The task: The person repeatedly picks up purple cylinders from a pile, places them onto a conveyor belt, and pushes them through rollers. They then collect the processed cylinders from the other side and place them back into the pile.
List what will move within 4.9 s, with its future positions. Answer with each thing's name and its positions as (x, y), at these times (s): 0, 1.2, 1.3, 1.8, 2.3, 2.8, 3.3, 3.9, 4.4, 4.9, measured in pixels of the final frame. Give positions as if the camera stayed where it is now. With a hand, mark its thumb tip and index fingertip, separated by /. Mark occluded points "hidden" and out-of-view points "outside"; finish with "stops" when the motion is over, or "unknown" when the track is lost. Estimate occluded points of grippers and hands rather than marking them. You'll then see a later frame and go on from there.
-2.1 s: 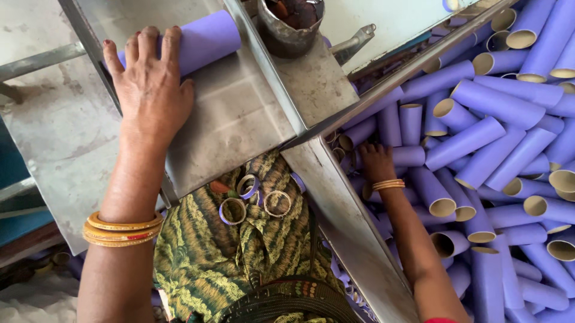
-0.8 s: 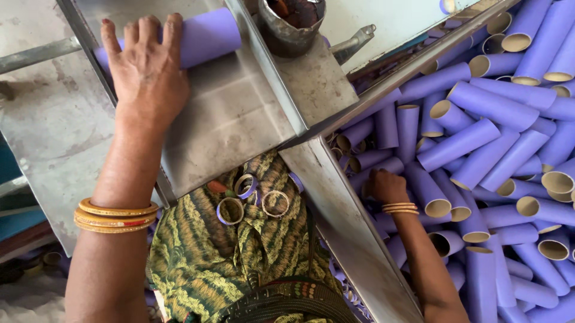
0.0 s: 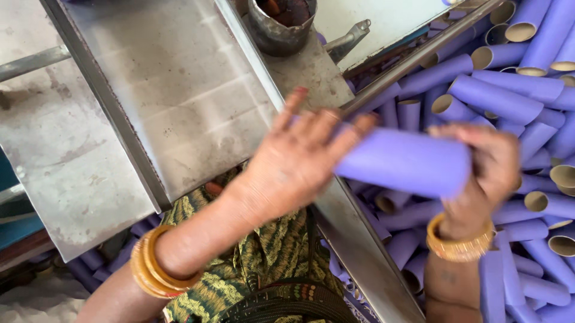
purple cardboard tube: (386, 159) (136, 16) (136, 16) hidden hidden hidden hidden hidden hidden hidden
purple cardboard tube: hidden (460, 101) (450, 118) (220, 70) (156, 34) (123, 33) (123, 33) hidden hidden hidden
purple cardboard tube: hidden hidden hidden hidden hidden (457, 124) (245, 93) (120, 26) outside outside
purple cardboard tube: hidden hidden hidden hidden hidden hidden hidden (417, 131) (314, 132) (180, 72)
left hand: (332, 154)/(371, 114) (239, 103)/(226, 40) (295, 144)/(302, 73) (214, 92)/(207, 40) (163, 72)/(142, 22) (272, 125)/(267, 55) (250, 122)/(233, 64) (186, 85)/(166, 25) (279, 129)/(310, 106) (180, 106)/(165, 63)
right hand: (457, 144)/(466, 142) (471, 135)/(483, 131) (471, 149)/(482, 155) (370, 126)/(373, 114) (346, 138)/(350, 127) (503, 153)/(502, 131) (364, 172)/(371, 146) (417, 153)/(440, 133) (389, 150)/(391, 118) (346, 195)/(338, 186)

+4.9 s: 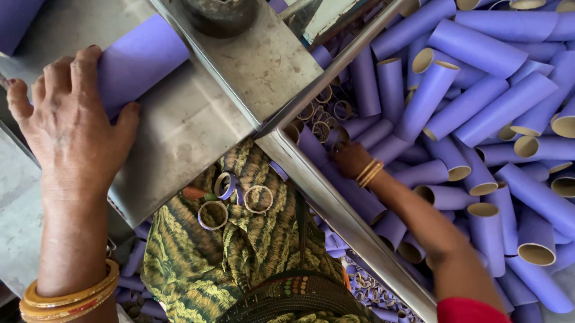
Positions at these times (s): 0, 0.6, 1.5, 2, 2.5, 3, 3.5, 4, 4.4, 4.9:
purple cardboard tube: (112, 76) (132, 67) outside stops
purple cardboard tube: hidden hidden hidden (273, 267) (43, 23) outside stops
purple cardboard tube: hidden hidden hidden hidden hidden (424, 92) (172, 73) (31, 11) outside outside
purple cardboard tube: hidden hidden hidden hidden hidden hidden hidden hidden (421, 124) (80, 43)
left hand: (124, 114)/(87, 70) (134, 107)/(84, 55) (150, 104)/(115, 53) (273, 158)/(302, 116) (59, 67)/outside (196, 94)/(166, 30) (185, 107)/(143, 47) (33, 69)/outside (299, 171)/(299, 73) (99, 80)/(53, 13)
right hand: (339, 166)/(331, 158) (364, 158)/(366, 147) (400, 137)/(397, 131) (397, 144)/(399, 115) (337, 137)/(337, 107) (400, 107)/(433, 87) (339, 137)/(335, 121) (350, 166)/(343, 152) (420, 154)/(486, 95) (379, 83)/(381, 54)

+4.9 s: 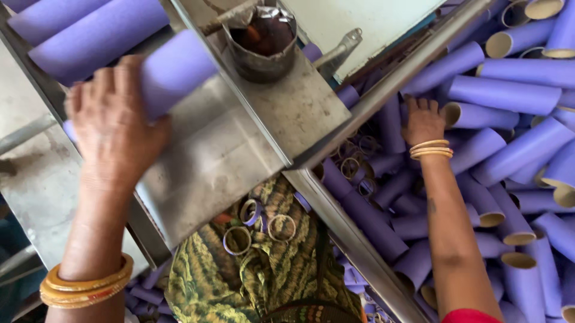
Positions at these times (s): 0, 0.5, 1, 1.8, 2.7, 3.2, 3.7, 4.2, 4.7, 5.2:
purple cardboard tube: (20, 4) (20, 4) (20, 4) (20, 4) outside outside outside outside outside outside
purple cardboard tube: (58, 15) (58, 15) (58, 15) (58, 15) outside (105, 7) (113, 10) (113, 9) (113, 8) (126, 20)
purple cardboard tube: (148, 83) (124, 41) (101, 37) (68, 18) stops
purple cardboard tube: hidden hidden hidden (182, 97) (142, 101) (111, 57) stops
purple cardboard tube: hidden hidden hidden (196, 155) (166, 138) stops
left hand: (159, 114)/(134, 62) (143, 101)/(114, 54) (143, 90)/(110, 53) (153, 120)/(107, 61) (147, 114)/(135, 80) outside outside outside outside outside/(62, 1)
right hand: (405, 122)/(408, 94) (396, 112)/(398, 97) (439, 155)/(441, 142) (235, 104)/(227, 89) (61, 1)/outside (56, 6)/outside (65, 8)/outside (67, 9)/outside (70, 9)/outside (73, 12)/outside

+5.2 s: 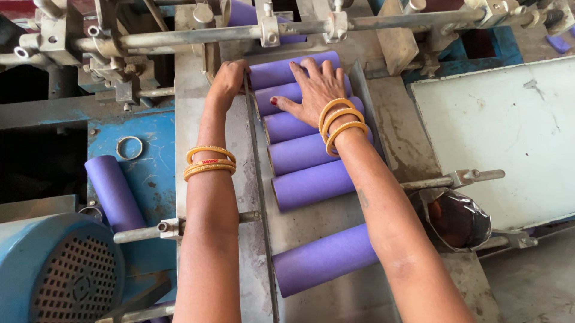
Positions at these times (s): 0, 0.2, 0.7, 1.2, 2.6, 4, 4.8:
left hand: (244, 66)/(250, 75) (243, 67)/(249, 75) (242, 63)/(249, 75) (249, 51)/(250, 79) (247, 52)/(233, 65) (250, 52)/(249, 52) (253, 56)/(251, 57)

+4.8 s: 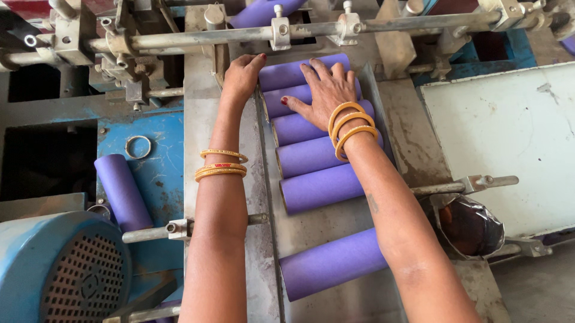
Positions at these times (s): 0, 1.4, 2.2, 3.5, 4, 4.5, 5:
purple cardboard tube: (303, 72) (306, 72) (306, 71) (312, 73) (367, 85) (367, 85) (324, 62)
purple cardboard tube: (311, 97) (313, 98) (312, 95) (318, 101) (327, 108) (324, 93) (320, 86)
purple cardboard tube: (322, 124) (322, 124) (322, 124) (322, 124) (322, 124) (327, 120) (326, 111)
left hand: (262, 56)/(259, 57) (286, 81)/(277, 65) (313, 94)/(292, 70) (331, 101)/(300, 72) unknown
right hand: (284, 103)/(305, 64) (293, 104)/(306, 67) (309, 96)/(303, 66) (300, 101)/(309, 69) (331, 117)/(339, 90) outside (553, 310)/(562, 295)

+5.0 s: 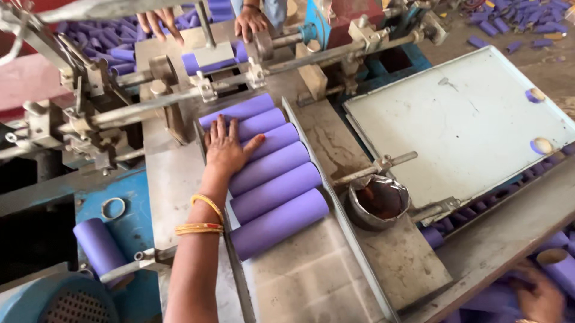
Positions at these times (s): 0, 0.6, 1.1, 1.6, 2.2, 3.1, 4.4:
purple cardboard tube: (236, 111) (228, 110) (222, 113) (223, 113) (225, 115) (201, 128) hidden
purple cardboard tube: (247, 128) (241, 125) (237, 128) (236, 128) (238, 132) (209, 141) hidden
purple cardboard tube: (259, 146) (254, 141) (250, 145) (250, 144) (251, 147) (223, 152) hidden
purple cardboard tube: hidden (339, 236) (265, 256) stops
purple cardboard tube: hidden (351, 290) (296, 293) stops
purple cardboard tube: hidden hidden hidden hidden hidden outside (293, 281)
left hand: (263, 137)/(232, 116) (261, 134)/(230, 114) (257, 135)/(225, 116) (258, 135)/(225, 116) (260, 134)/(233, 116) outside outside
right hand: (512, 271)/(515, 255) (414, 267)/(423, 268) (359, 270)/(358, 252) (498, 264)/(505, 264) outside/(454, 300) outside/(477, 310) outside

